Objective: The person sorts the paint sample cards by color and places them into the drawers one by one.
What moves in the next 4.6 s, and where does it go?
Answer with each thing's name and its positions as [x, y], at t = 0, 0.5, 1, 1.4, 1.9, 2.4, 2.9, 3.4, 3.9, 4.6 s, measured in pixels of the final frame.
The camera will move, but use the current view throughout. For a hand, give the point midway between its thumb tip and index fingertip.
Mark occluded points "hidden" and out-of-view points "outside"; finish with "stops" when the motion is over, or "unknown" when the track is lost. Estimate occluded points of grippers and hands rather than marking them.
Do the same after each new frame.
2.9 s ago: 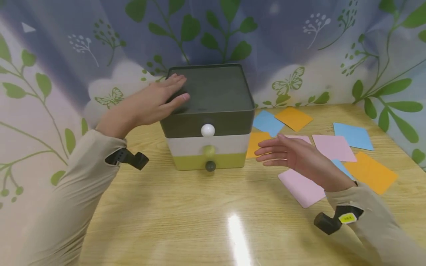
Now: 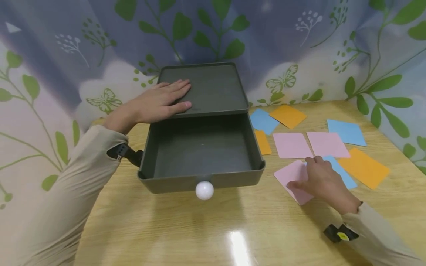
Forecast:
pink paint sample card: [298, 182] [296, 184] [303, 149] [293, 127] [240, 148] [196, 156] stops
pink paint sample card: [292, 146] [292, 146] [292, 146] [292, 146] [292, 146] [292, 146] [291, 147] [294, 152] [296, 145] [279, 125]
right hand: [293, 172] [297, 176] [318, 144] [307, 121] [269, 124] [286, 126] [284, 143] [287, 147] [292, 131] [285, 112]

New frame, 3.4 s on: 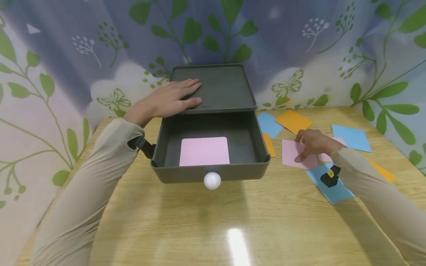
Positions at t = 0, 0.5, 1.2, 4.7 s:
pink paint sample card: [300, 154] [301, 147] [284, 126] [196, 142]
right hand: [291, 150] [297, 135] [291, 115] unknown

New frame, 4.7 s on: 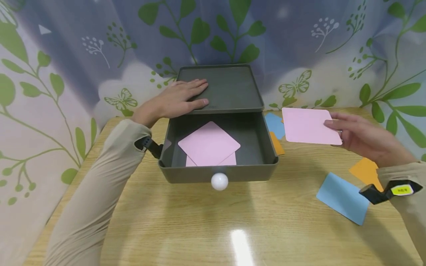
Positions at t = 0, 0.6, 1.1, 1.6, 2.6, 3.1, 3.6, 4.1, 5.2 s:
dark green drawer with white knob: [218, 150] [218, 150] [218, 150] [218, 150] [218, 150] [217, 143] [218, 123] stops
pink paint sample card: hidden [294, 126] [228, 150] [228, 150] [228, 150] [228, 150] hidden hidden hidden

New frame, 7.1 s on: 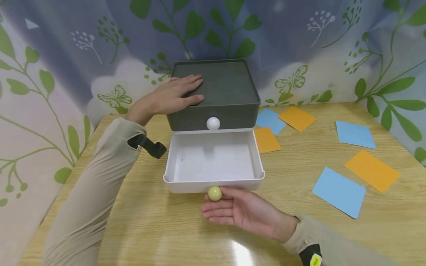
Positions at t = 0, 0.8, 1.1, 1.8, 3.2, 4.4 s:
blue paint sample card: [339, 192] [339, 192] [338, 193] [324, 187] [203, 154] [203, 154]
right hand: [214, 189] [293, 182] [323, 179] [318, 174] [273, 141] [332, 138]

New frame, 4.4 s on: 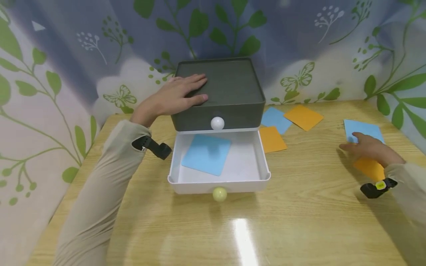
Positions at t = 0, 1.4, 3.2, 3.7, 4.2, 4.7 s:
blue paint sample card: [363, 132] [334, 150] [308, 152] [313, 151] [304, 152] [263, 154]
right hand: [340, 137] [331, 147] [304, 142] [311, 141] [310, 140] [291, 140]

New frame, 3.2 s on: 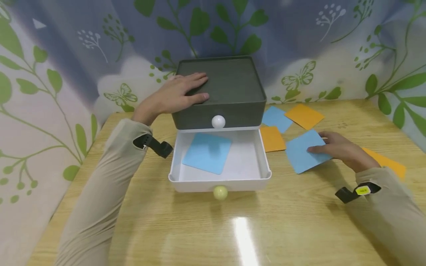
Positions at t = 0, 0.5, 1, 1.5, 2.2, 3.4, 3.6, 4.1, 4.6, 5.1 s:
blue paint sample card: [309, 151] [314, 150] [305, 151] [264, 153] [228, 163] stops
blue paint sample card: [277, 119] [277, 119] [277, 119] [277, 119] [277, 120] [314, 148] [316, 152] [313, 147] [309, 142] [306, 138]
orange paint sample card: [272, 139] [272, 139] [272, 139] [272, 139] [272, 139] [287, 158] [285, 160] stops
right hand: [305, 141] [312, 140] [311, 139] [292, 139] [284, 128] [313, 152] [315, 152] unknown

